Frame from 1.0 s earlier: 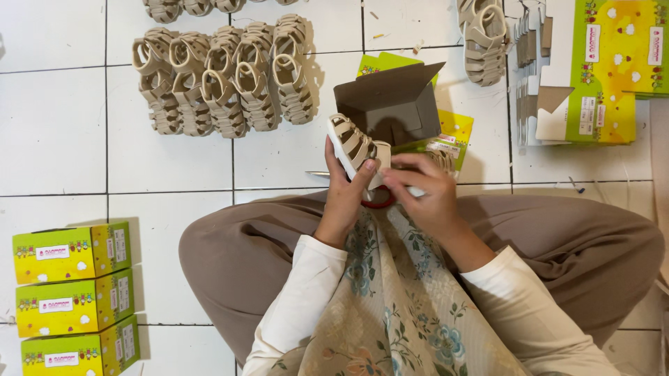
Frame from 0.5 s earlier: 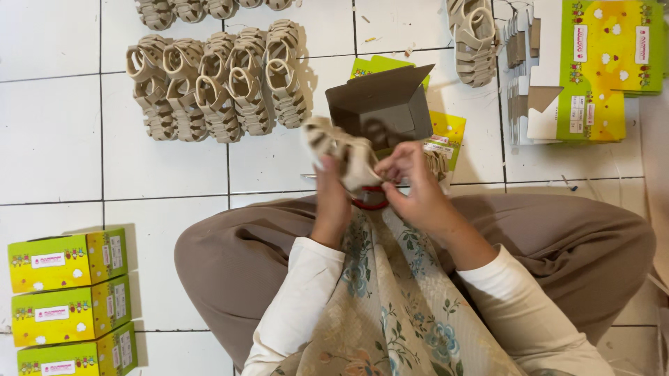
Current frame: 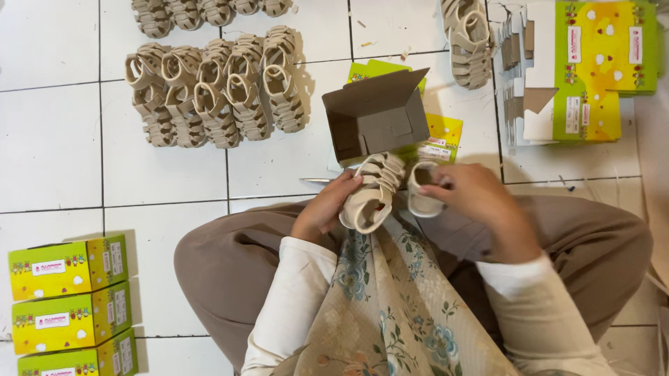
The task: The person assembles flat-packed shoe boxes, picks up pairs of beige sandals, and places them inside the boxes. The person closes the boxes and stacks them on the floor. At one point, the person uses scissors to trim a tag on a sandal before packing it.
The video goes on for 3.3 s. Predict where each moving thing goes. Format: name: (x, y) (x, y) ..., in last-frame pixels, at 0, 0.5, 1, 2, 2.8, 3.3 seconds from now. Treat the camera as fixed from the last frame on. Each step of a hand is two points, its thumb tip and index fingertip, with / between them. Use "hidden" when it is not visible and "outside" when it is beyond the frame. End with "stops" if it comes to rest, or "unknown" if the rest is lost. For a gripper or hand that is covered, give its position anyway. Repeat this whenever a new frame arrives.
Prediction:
beige sandal: (372, 190) (315, 158) (311, 158) (386, 176) (381, 185) (360, 157)
beige sandal: (425, 188) (355, 136) (354, 136) (383, 126) (374, 132) (392, 128)
left hand: (358, 173)/(371, 168) (286, 156)/(316, 133) (283, 157)/(310, 133) (386, 205)/(376, 157) (379, 215)/(379, 165) (352, 161)/(361, 135)
right hand: (423, 194)/(436, 189) (381, 186)/(383, 158) (407, 168)/(410, 148) (408, 128)/(408, 118) (397, 138)/(398, 137) (399, 128)/(396, 131)

